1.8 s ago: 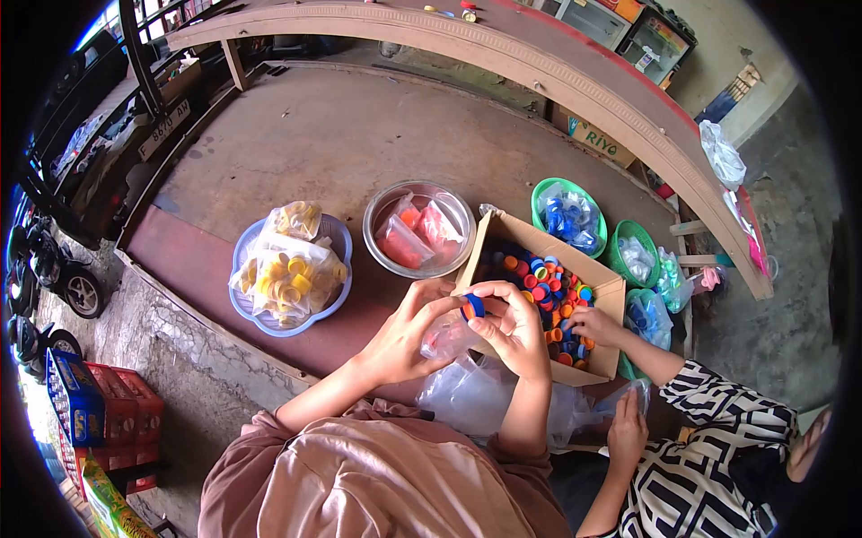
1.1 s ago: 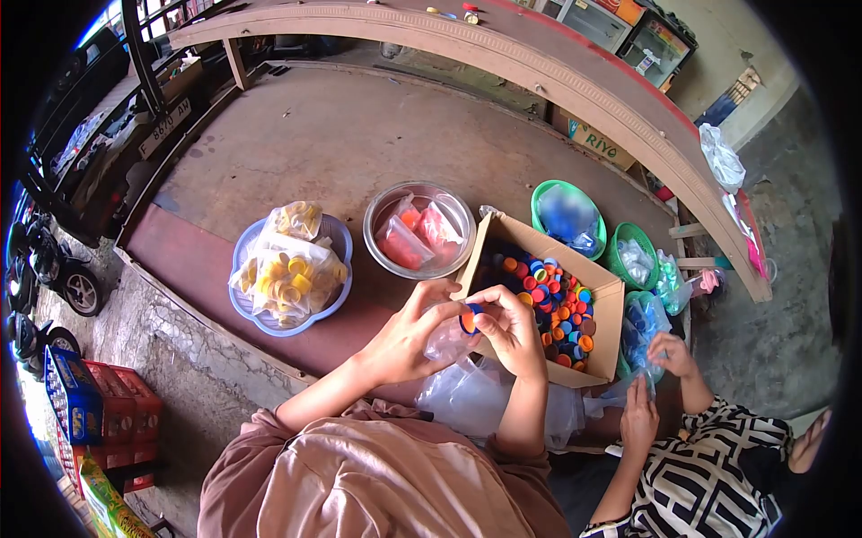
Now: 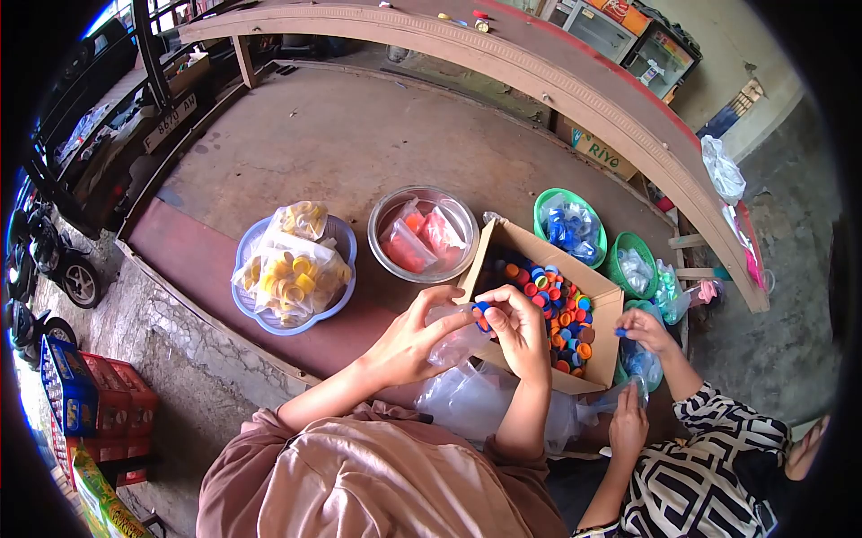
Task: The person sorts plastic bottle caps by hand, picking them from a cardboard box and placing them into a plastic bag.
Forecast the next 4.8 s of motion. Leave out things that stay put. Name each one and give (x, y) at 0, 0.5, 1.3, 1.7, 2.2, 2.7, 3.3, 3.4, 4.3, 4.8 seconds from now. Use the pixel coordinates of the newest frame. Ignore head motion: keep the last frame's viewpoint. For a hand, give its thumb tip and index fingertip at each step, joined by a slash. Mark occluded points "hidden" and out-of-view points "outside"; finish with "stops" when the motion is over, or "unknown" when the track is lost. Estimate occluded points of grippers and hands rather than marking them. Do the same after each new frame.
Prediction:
clear plastic bag: (454, 336) (456, 335) (455, 333) (454, 320) (429, 319) (416, 317) (433, 321) stops
blue bottle cap: (482, 315) (485, 312) (478, 307) (516, 305) hidden hidden hidden hidden hidden hidden
orange bottle cap: (480, 319) (482, 316) (446, 337) (441, 328) (423, 327) (416, 321) (435, 322) (439, 325) (430, 330) (432, 327)
left hand: (459, 357)/(478, 312) (460, 356)/(481, 310) (459, 352)/(463, 304) (456, 349)/(447, 274) (433, 347)/(422, 274) (419, 342)/(405, 276) (434, 347)/(428, 284) (439, 350)/(436, 287) (431, 354)/(428, 290) (431, 351)/(427, 287)
right hand: (483, 310)/(480, 305) (484, 306)/(482, 304) (475, 311)/(481, 294) (478, 325)/(490, 302) (550, 296)/(569, 275) (516, 301)/(518, 295) (499, 312)/(495, 302) (498, 315)/(494, 304) (482, 331)/(479, 304) (486, 313)/(489, 300)

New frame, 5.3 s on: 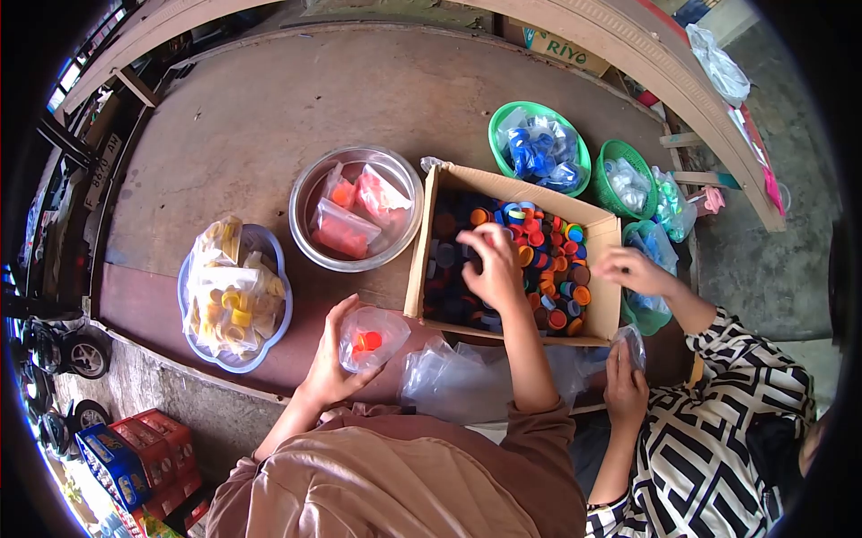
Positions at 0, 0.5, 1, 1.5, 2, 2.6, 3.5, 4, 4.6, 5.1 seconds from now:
clear plastic bag: (372, 338) (373, 338) (383, 343) (379, 345) (376, 344) (372, 337) (370, 346) (376, 355) (376, 360) (376, 352)
orange bottle cap: hidden hidden hidden (381, 334) (363, 346) hidden hidden hidden hidden hidden
orange bottle cap: hidden hidden hidden hidden hidden hidden hidden (476, 296) (379, 360) hidden
left hand: (381, 367)/(351, 299) (382, 367)/(354, 298) (389, 369)/(364, 304) (391, 373)/(366, 304) (381, 369)/(355, 303) (379, 366)/(351, 299) (377, 373)/(351, 306) (381, 378)/(357, 314) (390, 382)/(361, 317) (385, 376)/(358, 311)
right hand: (470, 269)/(465, 248) (441, 292)/(442, 291) (439, 294)/(441, 287) (397, 338)/(401, 324) (490, 299)/(490, 281) (491, 259)/(493, 248) (478, 293)/(480, 282) (465, 308)/(476, 285) (376, 384)/(388, 319) (491, 279)/(487, 267)

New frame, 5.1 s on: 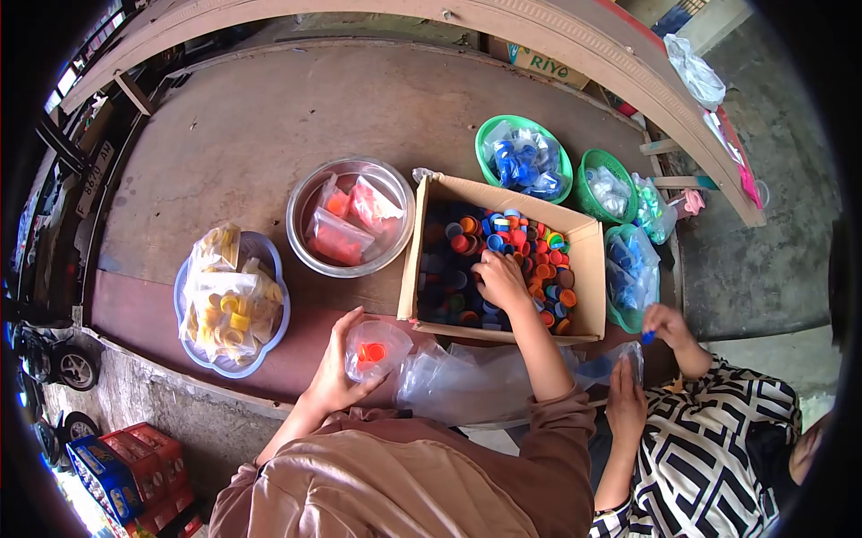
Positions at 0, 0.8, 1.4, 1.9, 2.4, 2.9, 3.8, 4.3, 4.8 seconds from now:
right hand: (481, 283)/(476, 271) (418, 335)/(424, 304) (512, 265)/(510, 249) (493, 291)/(494, 257) (510, 280)/(518, 264) (503, 285)/(508, 276) (506, 275)/(505, 269) (492, 290)/(496, 280) (527, 263)/(520, 252)

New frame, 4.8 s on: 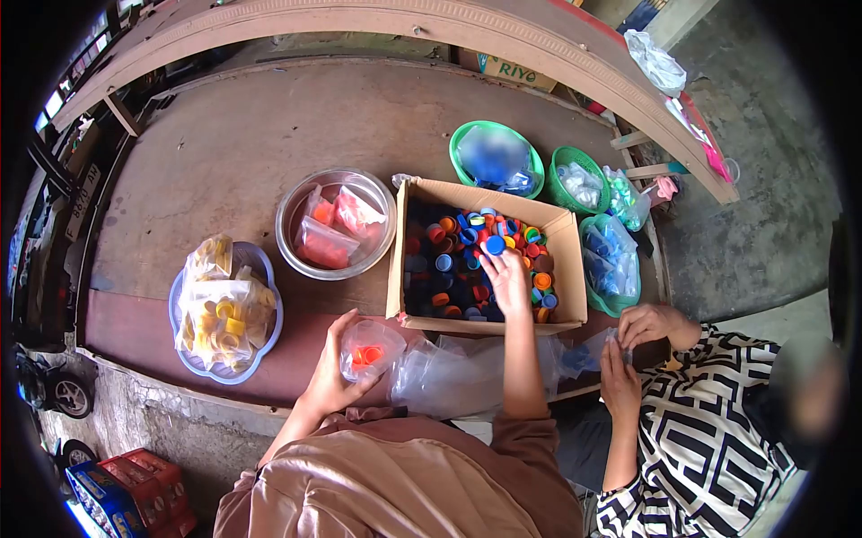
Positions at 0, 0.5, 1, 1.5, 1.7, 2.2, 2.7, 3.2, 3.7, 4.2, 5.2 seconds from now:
clear plastic bag: (370, 350) (371, 351) (369, 352) (364, 347) (366, 340) (370, 332) (371, 337) (367, 340) (363, 335) stops
blue bottle cap: (494, 245) (426, 283) (456, 260) hidden hidden hidden hidden hidden hidden hidden hidden
orange bottle cap: hidden hidden hidden hidden hidden hidden (404, 303) (364, 341) hidden hidden hidden
left hand: (377, 374)/(352, 313) (380, 375)/(355, 315) (377, 375)/(351, 315) (374, 372)/(348, 311) (375, 368)/(351, 306) (377, 358)/(355, 296) (379, 362)/(356, 300) (375, 365)/(349, 304) (370, 362)/(346, 300) (372, 358)/(349, 295) (373, 355)/(350, 295)
right hand: (505, 253)/(498, 244) (451, 281)/(427, 262) (454, 265)/(451, 253) (458, 245)/(456, 237) (444, 272)/(447, 266) (428, 286)/(433, 277) (413, 301)/(417, 295) (439, 234)/(440, 221) (461, 292)/(461, 283) (424, 240)/(424, 234) (422, 267)/(420, 263)

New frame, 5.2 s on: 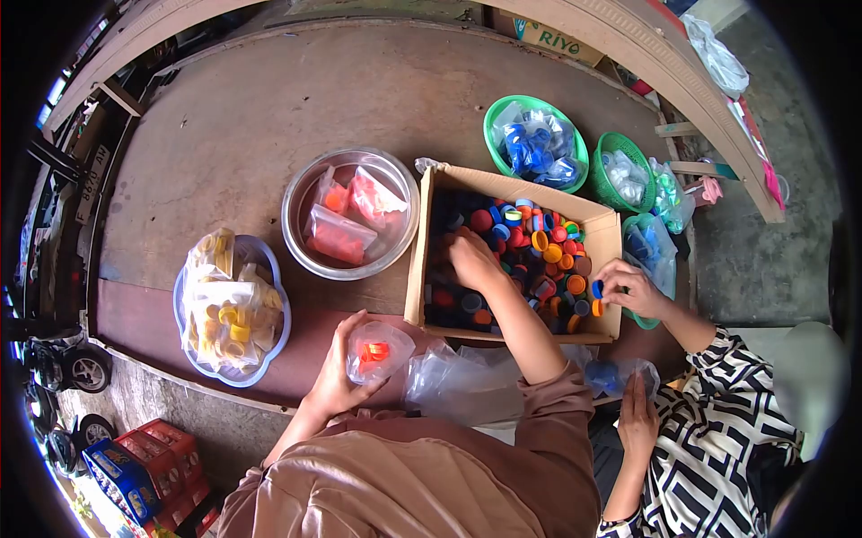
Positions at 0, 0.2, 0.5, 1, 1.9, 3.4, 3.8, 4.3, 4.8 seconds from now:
orange bottle cap: hidden hidden (458, 269) (379, 355) hidden hidden hidden hidden hidden
right hand: (447, 265)/(444, 261) (454, 263)/(456, 257) (458, 277)/(467, 271) (393, 373)/(393, 355) (475, 250)/(481, 235) (453, 261)/(450, 254) (391, 337)/(391, 333) (438, 266)/(440, 267) (466, 251)/(465, 244)

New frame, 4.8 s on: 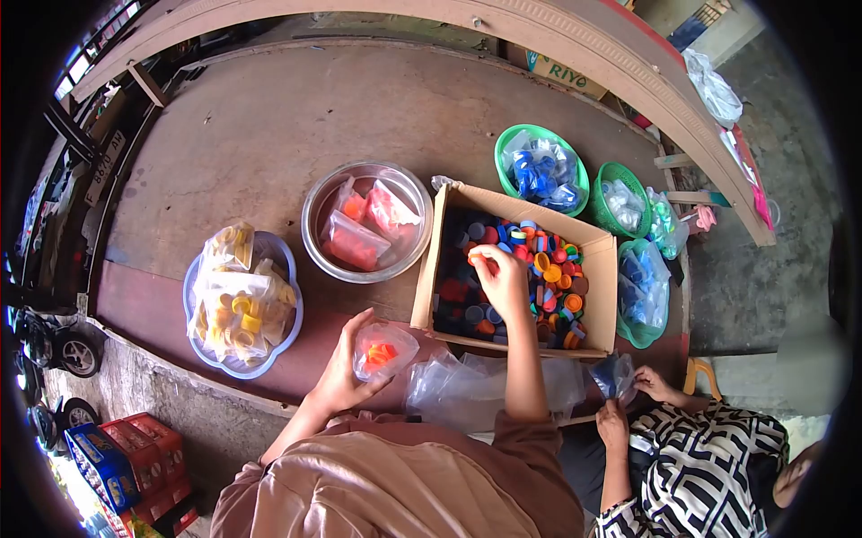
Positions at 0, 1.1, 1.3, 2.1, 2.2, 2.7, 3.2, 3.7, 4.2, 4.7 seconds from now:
clear plastic bag: (384, 351) (327, 380) (301, 381) (328, 344) (346, 349) (334, 397) (351, 434) (351, 380) (361, 357) (369, 336)
left hand: (390, 377)/(368, 312) (368, 433)/(357, 355) (305, 427)/(268, 327) unknown
right hand: (475, 261)/(474, 255) (348, 385)/(353, 377) (330, 382)/(333, 378) (359, 364)/(368, 359) (372, 366)/(381, 361) (356, 405)/(364, 396) (357, 480)/(356, 455) (342, 401)/(342, 372) (502, 231)/(505, 221) (509, 249)/(518, 235)

